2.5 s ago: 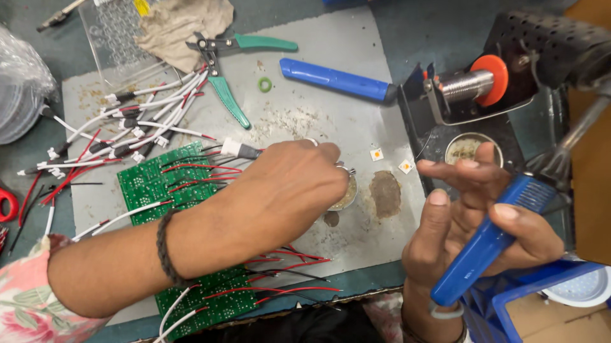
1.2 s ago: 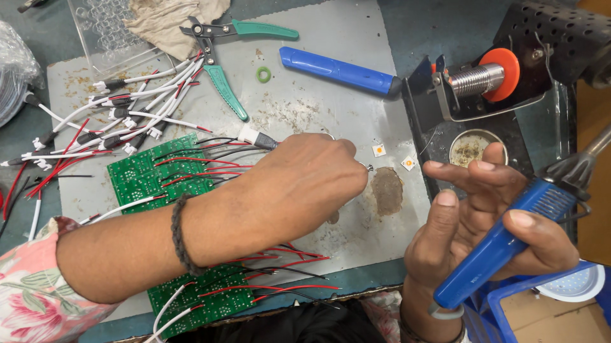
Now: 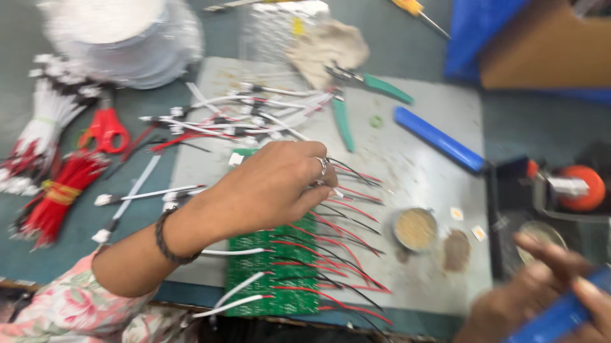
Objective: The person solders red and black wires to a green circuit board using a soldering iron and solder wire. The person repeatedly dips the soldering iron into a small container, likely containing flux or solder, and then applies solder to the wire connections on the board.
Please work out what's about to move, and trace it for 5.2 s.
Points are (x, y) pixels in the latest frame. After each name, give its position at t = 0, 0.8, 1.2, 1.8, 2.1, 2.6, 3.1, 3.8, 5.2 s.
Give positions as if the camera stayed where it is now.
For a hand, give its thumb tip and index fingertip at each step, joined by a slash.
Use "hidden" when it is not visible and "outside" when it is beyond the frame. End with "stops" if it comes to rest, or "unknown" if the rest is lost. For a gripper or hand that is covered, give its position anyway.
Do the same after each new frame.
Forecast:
blue-handled soldering iron: (587, 297) outside (421, 215) (339, 206) (339, 205) (335, 208) (534, 308) outside (565, 327)
white connector cable with red and black leads: (239, 160) (174, 182) (245, 201) (246, 204) (246, 204) (270, 186) (242, 193) (249, 197) (250, 201)
left hand: (328, 194)/(326, 187) (252, 186)/(258, 177) (266, 199)/(275, 193) (265, 200)/(274, 192) (262, 199)/(274, 191) (264, 192)/(273, 186) (266, 188)/(266, 183) (268, 199)/(271, 186) (269, 199)/(273, 186)
right hand: (550, 273)/(563, 271) (600, 247)/outside (389, 232)/(433, 230) (302, 224)/(320, 221) (304, 224)/(321, 218) (300, 226)/(321, 222) outside/(567, 305) (609, 323)/outside (555, 311)/(570, 303)

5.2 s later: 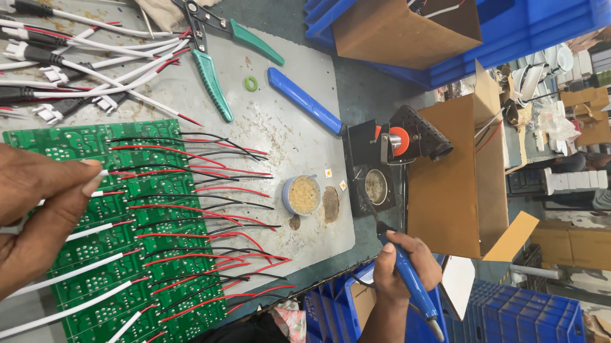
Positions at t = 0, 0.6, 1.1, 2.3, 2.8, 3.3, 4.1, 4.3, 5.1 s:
blue-handled soldering iron: (394, 250) (423, 248) (392, 253) (423, 251) (423, 246) (427, 215) (370, 173) (360, 186) (337, 198)
white connector cable with red and black leads: (43, 200) (35, 209) (27, 210) (19, 209) (42, 200) outside outside outside outside
left hand: (88, 191)/(91, 169) (91, 180)/(93, 162) (91, 177)/(91, 161) (81, 176)/(83, 156) (95, 182)/(102, 164) (80, 184)/(64, 182) (106, 164)/(96, 150) (117, 177)/(113, 159) (117, 174)/(111, 161)
right hand: (390, 241)/(395, 233) (436, 248)/(429, 241) (393, 250)/(395, 243) (434, 253)/(431, 244) (439, 245)/(432, 250) (418, 199)/(406, 203) (380, 177)/(365, 178) (379, 186)/(364, 186) (371, 198)/(352, 195)

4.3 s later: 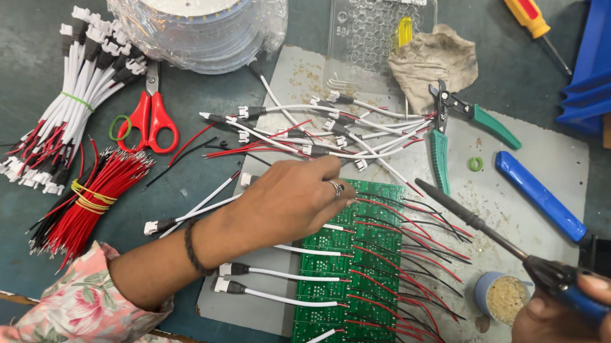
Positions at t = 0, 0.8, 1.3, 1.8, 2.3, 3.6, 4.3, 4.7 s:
blue-handled soldering iron: (563, 284) (529, 286) (507, 281) (488, 279) (471, 268) (459, 255) (447, 245) (480, 248)
left hand: (347, 208)/(346, 196) (346, 206)/(344, 197) (344, 212)/(337, 204) (336, 211)/(336, 202) (334, 209)/(334, 198) (327, 207)/(323, 200) stops
right hand: (601, 295)/(571, 286) (588, 306)/(553, 291) (555, 305)/(531, 302) (523, 295)/(504, 280) (503, 272)/(484, 262) (486, 261)/(473, 251) (469, 240)/(457, 237) (511, 249)/(501, 246)

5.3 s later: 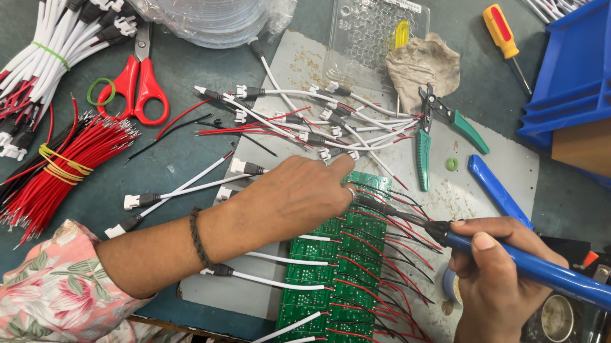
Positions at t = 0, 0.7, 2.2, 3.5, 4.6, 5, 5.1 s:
blue-handled soldering iron: (456, 238) (458, 239) (461, 241) (470, 242) (456, 245) (452, 250) (453, 250)
right hand: (483, 238)/(464, 234) (484, 241)/(463, 236) (494, 242)/(473, 237) (503, 244)/(479, 241) (485, 246)/(464, 241) (478, 254)/(462, 248) (478, 255)/(464, 249)

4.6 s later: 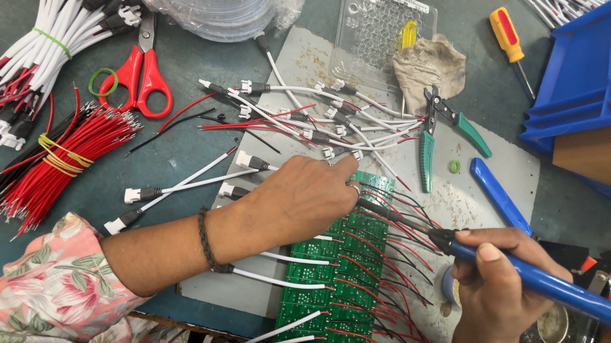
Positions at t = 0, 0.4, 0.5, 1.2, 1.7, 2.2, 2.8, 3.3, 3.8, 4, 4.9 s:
blue-handled soldering iron: (460, 249) (456, 253) (456, 253) (458, 250) (453, 242) (503, 238) (529, 240) outside outside outside outside
white connector cable with red and black leads: (264, 165) (265, 162) (265, 163) (265, 163) (265, 162) (266, 162) (267, 162) (334, 183) (287, 176) (288, 173) (296, 179)
left hand: (334, 198)/(331, 195) (337, 199)/(332, 196) (339, 199)/(333, 195) (339, 200)/(330, 196) (337, 203)/(329, 196) (338, 199)/(330, 195) (343, 199)/(329, 194) (341, 189)/(320, 182) (302, 185)/(288, 190) (306, 182)/(292, 186) (316, 183)/(302, 182)
right hand: (490, 250)/(468, 244) (482, 258)/(466, 251) (482, 259)/(468, 252) (486, 251)/(468, 242) (483, 242)/(466, 232) (544, 247)/(515, 246) (578, 264)/(542, 253) outside outside outside outside

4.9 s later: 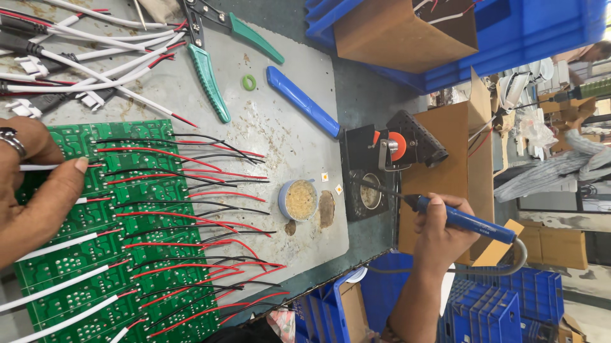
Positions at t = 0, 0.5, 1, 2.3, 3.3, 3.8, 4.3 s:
blue-handled soldering iron: (428, 205) (444, 215) (422, 195) (289, 176) (283, 172) (290, 171) (280, 178)
white connector cable with red and black leads: (38, 168) (48, 171) outside outside outside outside outside
left hand: (84, 164)/(57, 169) (93, 166)/(66, 172) (103, 183)/(74, 184) (95, 182)/(76, 178) (94, 181)/(80, 177) stops
right hand: (437, 199)/(433, 199) (460, 209)/(455, 210) (431, 175)/(422, 178) (302, 165)/(305, 167) (296, 161)/(294, 164) (304, 160)/(303, 164) (292, 169)/(292, 170)

